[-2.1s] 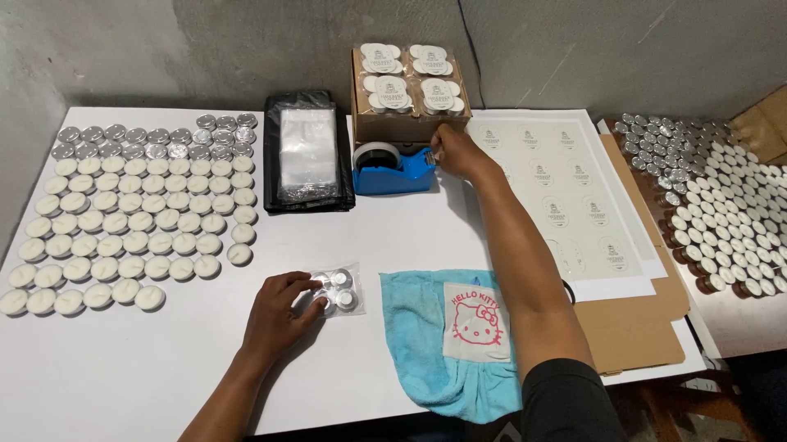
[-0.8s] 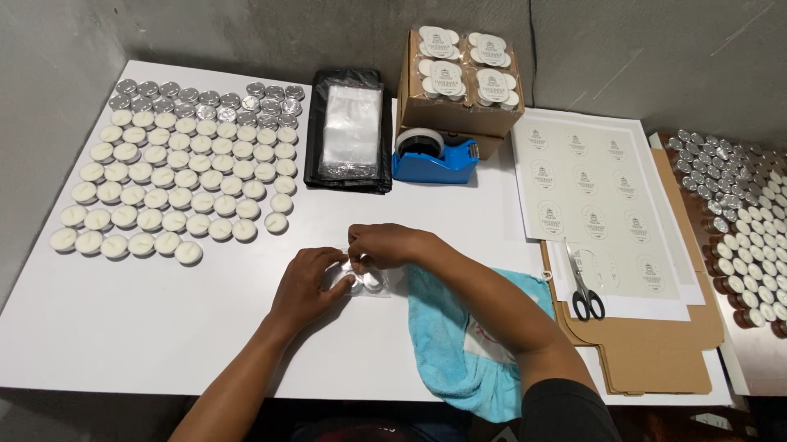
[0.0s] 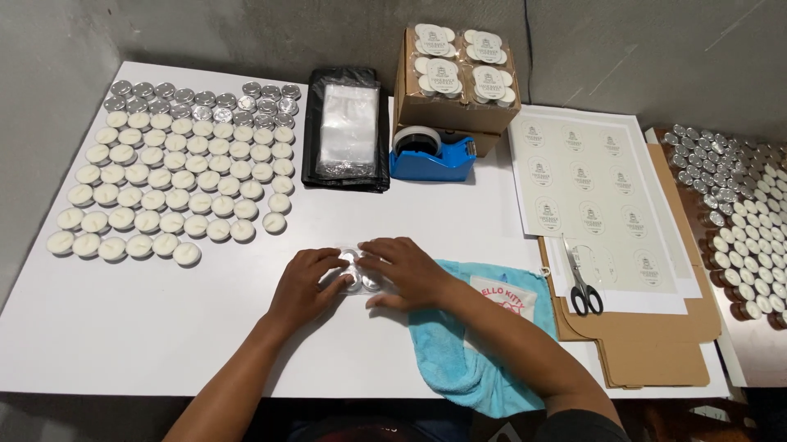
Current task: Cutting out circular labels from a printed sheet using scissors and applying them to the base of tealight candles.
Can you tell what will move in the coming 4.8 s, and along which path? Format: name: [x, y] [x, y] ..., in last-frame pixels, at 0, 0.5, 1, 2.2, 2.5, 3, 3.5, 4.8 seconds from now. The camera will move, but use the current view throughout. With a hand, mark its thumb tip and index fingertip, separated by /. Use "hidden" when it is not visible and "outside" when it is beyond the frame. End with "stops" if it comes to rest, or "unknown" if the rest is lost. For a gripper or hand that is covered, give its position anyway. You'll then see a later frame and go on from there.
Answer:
clear bag of tealight candles: [358, 273] [355, 272] [357, 255] [493, 181] stops
black-handled scissors: [579, 281] [579, 281] [579, 281] [579, 281] [579, 281] [579, 281] [572, 253] [553, 215]
right hand: [366, 307]/[355, 262] [375, 285]/[360, 264] [382, 257]/[372, 245] [498, 176]/[509, 182] [497, 170]/[508, 168] [505, 204]/[547, 183] [557, 255]/[577, 253] [547, 221]/[549, 231]

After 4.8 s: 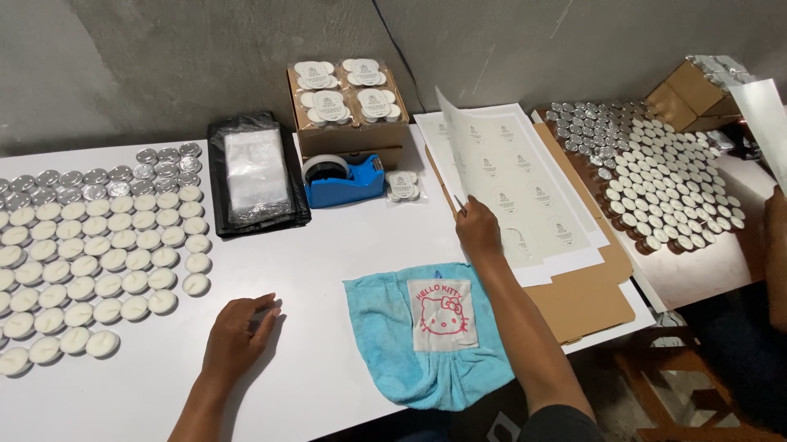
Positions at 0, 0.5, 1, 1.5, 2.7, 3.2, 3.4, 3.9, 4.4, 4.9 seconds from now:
black-handled scissors: [461, 206] [469, 256] [328, 344] [389, 316] [473, 275] [358, 330] [325, 339] [318, 322] [316, 316] [317, 315]
printed label sheet with notched corner: [486, 178] [476, 163] [329, 199] [275, 210] [284, 208] [295, 212] [296, 214] [303, 213] [303, 205] [301, 202]
paper scrap with oval hole: [507, 241] [507, 241] [507, 241] [507, 241] [467, 294] [479, 297] stops
left hand: [275, 316]/[273, 300] [276, 309]/[270, 294] [293, 278]/[290, 256] [255, 287]/[231, 264] [209, 267]/[203, 241] [220, 262]/[218, 237] [220, 263]/[218, 238] [228, 267]/[226, 241] stops
right hand: [465, 212]/[469, 221] [479, 239]/[483, 219] [336, 310]/[322, 287] [397, 299]/[376, 298] [482, 280]/[494, 254] [368, 338]/[357, 329] [341, 352]/[334, 355] [324, 334]/[320, 331] [323, 330]/[317, 321] [321, 334]/[318, 322]

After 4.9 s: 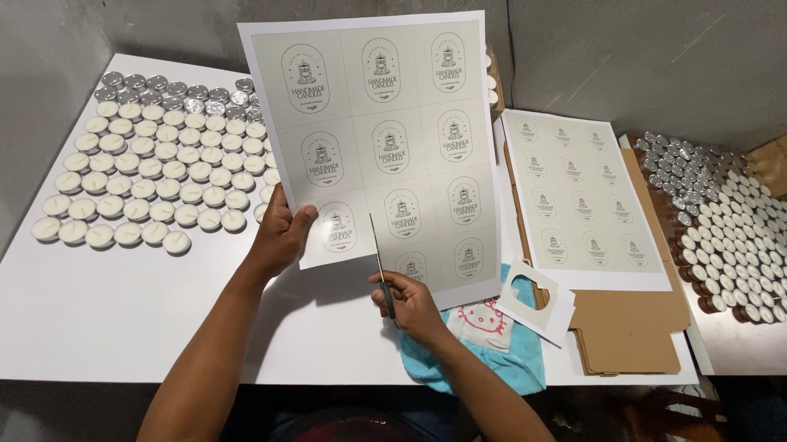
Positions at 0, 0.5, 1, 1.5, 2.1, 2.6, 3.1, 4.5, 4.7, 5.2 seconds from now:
black-handled scissors: [382, 273] [383, 274] [390, 261] [391, 261] [388, 263] [389, 262] [385, 275] [505, 112] [501, 127] [407, 330]
printed label sheet with notched corner: [385, 163] [385, 166] [400, 166] [405, 163] [400, 163] [396, 166] [365, 182] [383, 183] stops
left hand: [313, 203]/[313, 176] [315, 204]/[314, 177] [323, 211]/[323, 184] [324, 212]/[326, 185] [324, 212]/[327, 185] [323, 218]/[324, 189] [304, 191]/[301, 162] [334, 244]/[328, 247] [332, 260]/[327, 261] [361, 253]/[350, 266]
right hand: [371, 293]/[369, 282] [372, 291]/[368, 281] [383, 277]/[377, 267] [378, 277]/[375, 261] [372, 282]/[374, 260] [377, 283]/[378, 260] [378, 297]/[376, 275] [512, 138]/[512, 111] [501, 154]/[508, 127] [408, 346]/[393, 350]

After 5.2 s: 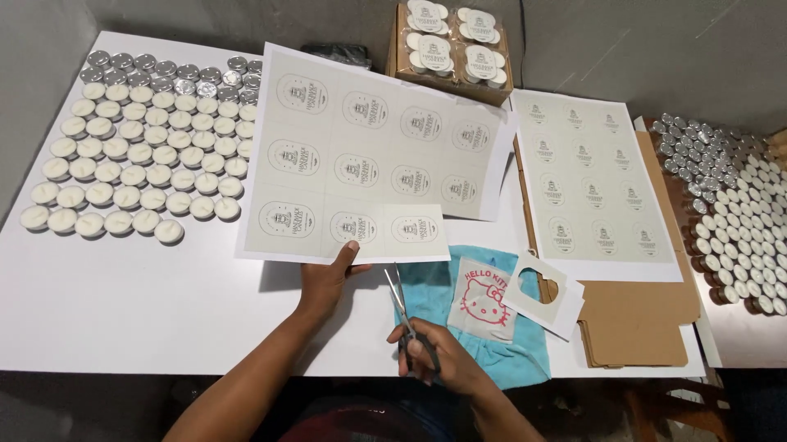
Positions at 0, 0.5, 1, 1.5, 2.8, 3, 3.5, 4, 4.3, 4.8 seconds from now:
black-handled scissors: [406, 323] [397, 291] [398, 292] [396, 291] [405, 280] [403, 279] [401, 278] [402, 279] [404, 281] [410, 276]
printed label sheet with notched corner: [375, 168] [381, 170] [381, 170] [379, 169] [390, 177] [389, 177] [388, 175] [391, 177] [391, 178] [395, 185]
left hand: [358, 243]/[348, 256] [362, 261]/[351, 245] [363, 263]/[355, 249] [360, 264]/[351, 249] [372, 266]/[363, 247] [373, 261]/[364, 242] [374, 262]/[364, 242] [372, 266]/[366, 251] [374, 267]/[368, 254] [375, 272]/[369, 256]
right hand: [407, 340]/[392, 343] [387, 305]/[380, 301] [386, 307]/[381, 300] [382, 308]/[380, 304] [393, 290]/[389, 290] [388, 292]/[385, 286] [384, 295]/[384, 289] [379, 300]/[395, 292] [384, 301]/[407, 270] [393, 294]/[398, 278]

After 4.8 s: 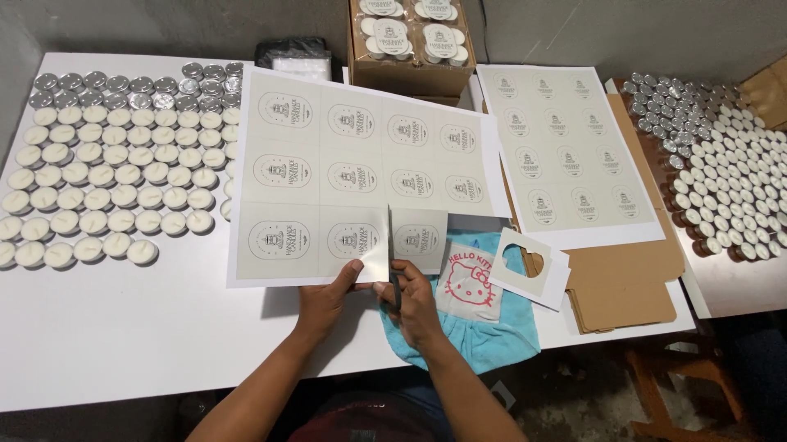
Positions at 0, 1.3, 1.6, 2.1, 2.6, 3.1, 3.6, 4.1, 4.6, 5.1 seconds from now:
black-handled scissors: [392, 265] [389, 262] [390, 265] [478, 225] [472, 107] [493, 109] [608, 102] [689, 200] [681, 218] [673, 202]
printed label sheet with notched corner: [366, 176] [366, 176] [366, 177] [356, 166] [350, 154] [343, 137] [390, 71] [547, 104] [568, 155] [558, 161]
single square printed label: [418, 241] [412, 238] [413, 240] [396, 261] [396, 261] [396, 261] [396, 261] [408, 266] [401, 265] [365, 250]
left hand: [356, 266]/[349, 250] [359, 260]/[350, 244] [358, 260]/[348, 242] [333, 244]/[321, 233] [318, 237]/[311, 224] [300, 227]/[288, 229] [290, 152]/[266, 131] [392, 258]/[372, 224] [382, 292]/[370, 236] [336, 254]/[326, 214]
right hand: [377, 285]/[381, 269] [375, 279]/[382, 273] [376, 280]/[383, 273] [476, 256]/[474, 226] [466, 137]/[470, 108] [471, 133]/[489, 103] [552, 129]/[582, 108] [628, 198]/[664, 194] [639, 214]/[669, 210] [653, 217]/[662, 205]

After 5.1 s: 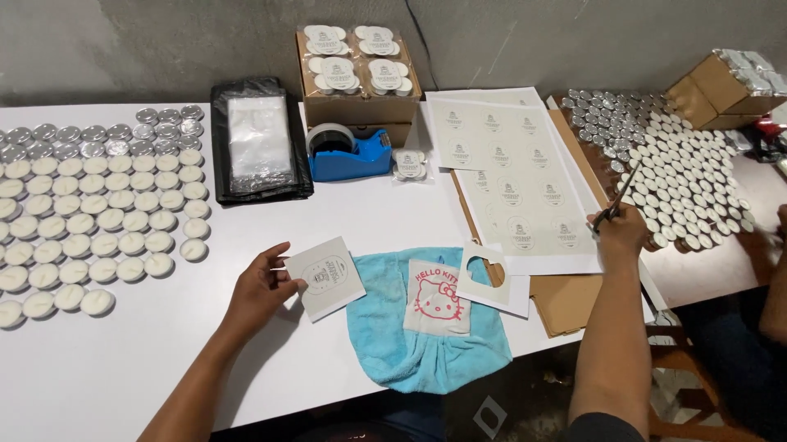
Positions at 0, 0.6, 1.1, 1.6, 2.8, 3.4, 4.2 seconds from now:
black-handled scissors: [615, 204] [482, 198] [332, 247] [344, 233] [318, 273] stops
single square printed label: [325, 277] [287, 276] [286, 285] [281, 254] [253, 232] stops
left hand: [300, 285]/[289, 246] [270, 266]/[268, 246] [278, 262]/[280, 241] [284, 268]/[256, 233] [270, 255]/[257, 232] [271, 256]/[257, 231] [277, 258]/[263, 232]
right hand: [599, 219]/[606, 208] [466, 221]/[475, 201] [326, 280]/[329, 255] [322, 258]/[332, 238] [315, 294]/[312, 287] [314, 297]/[312, 288] [315, 291]/[312, 281]

